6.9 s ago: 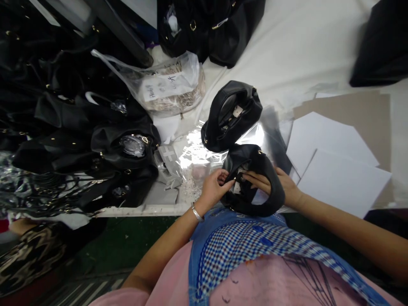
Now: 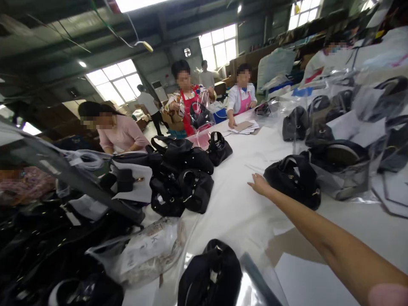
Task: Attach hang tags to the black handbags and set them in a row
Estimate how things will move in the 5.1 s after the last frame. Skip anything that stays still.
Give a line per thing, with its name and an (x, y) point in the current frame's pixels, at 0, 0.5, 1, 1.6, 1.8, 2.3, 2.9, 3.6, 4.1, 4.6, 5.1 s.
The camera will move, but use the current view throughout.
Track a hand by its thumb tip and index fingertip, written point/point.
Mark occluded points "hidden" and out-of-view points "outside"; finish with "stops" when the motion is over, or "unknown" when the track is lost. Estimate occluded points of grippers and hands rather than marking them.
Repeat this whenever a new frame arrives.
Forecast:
long white stick: (256, 168) (256, 168) (262, 280) hidden hidden outside outside outside outside outside outside
right hand: (248, 182)/(251, 175) (248, 174)/(250, 176) (272, 236)/(258, 229) unknown

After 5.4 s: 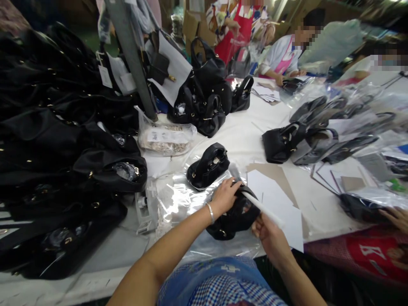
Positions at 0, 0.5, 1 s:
black handbag: (233, 214) (239, 220) (237, 216)
long white stick: (261, 208) (264, 226) hidden
left hand: (236, 195)/(242, 185) (277, 220)/(264, 224) (242, 211)/(240, 212)
right hand: (260, 213)/(250, 215) (260, 218)/(252, 213) (260, 217)/(255, 203)

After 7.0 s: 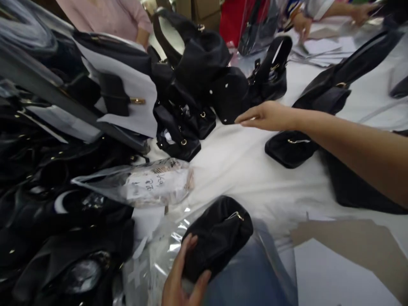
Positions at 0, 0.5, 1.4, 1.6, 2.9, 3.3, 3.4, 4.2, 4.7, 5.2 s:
black handbag: (215, 238) (215, 246) outside outside (291, 200) (299, 172) (300, 169) (312, 129) (310, 126) (310, 126)
black handbag: (367, 180) (367, 180) (367, 180) (367, 180) (367, 180) (378, 174) (379, 171) (368, 131) (369, 125) (369, 125)
black handbag: (270, 76) (270, 76) (270, 76) (270, 76) (270, 76) (270, 76) (270, 76) (270, 76) (270, 76) (281, 86)
left hand: (201, 268)/(187, 239) (199, 271)/(198, 256) outside outside (280, 248)/(258, 205) unknown
right hand: (245, 127)/(239, 123) (236, 239)/(224, 232) outside/(242, 302) outside (357, 177)/(330, 165) (407, 214)/outside (404, 208)/outside (353, 150)/(367, 148) (323, 179)/(315, 175) (320, 180)/(314, 175)

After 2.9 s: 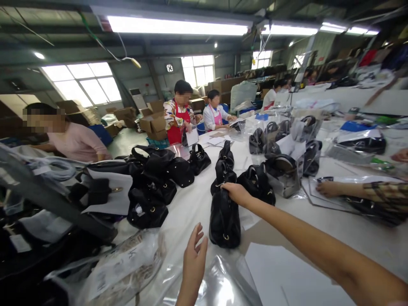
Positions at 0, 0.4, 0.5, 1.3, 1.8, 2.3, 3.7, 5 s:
black handbag: (224, 219) (224, 202) (224, 199) (225, 177) stops
black handbag: (258, 185) (255, 189) (256, 188) (245, 172) (242, 170) stops
black handbag: (199, 160) (199, 160) (199, 160) (199, 160) (199, 160) (205, 160) outside outside
right hand: (227, 192)/(219, 191) (264, 202)/(267, 200) (264, 200)/(268, 198) (243, 181)/(248, 179) (243, 202)/(241, 201) (243, 203)/(240, 201) outside outside

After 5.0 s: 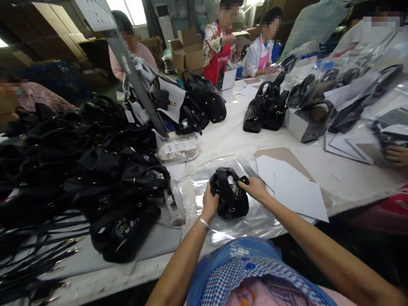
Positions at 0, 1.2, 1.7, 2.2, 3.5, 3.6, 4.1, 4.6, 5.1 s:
thin white tag string: hidden hidden (191, 229) (190, 230) (197, 224) (200, 223) (220, 207) (218, 202) (219, 203)
left hand: (221, 187)/(217, 176) (187, 219)/(189, 215) (192, 230)/(195, 226) (190, 231)/(191, 229) (198, 227)/(200, 228) (200, 226)/(203, 227) (217, 206)/(217, 200) stops
right hand: (239, 181)/(243, 187) (241, 215)/(241, 216) (243, 216)/(242, 218) (245, 231)/(244, 235) (197, 220)/(196, 221) (201, 219)/(199, 220) (224, 211)/(227, 212) (220, 208)/(221, 208) (221, 209)/(222, 210)

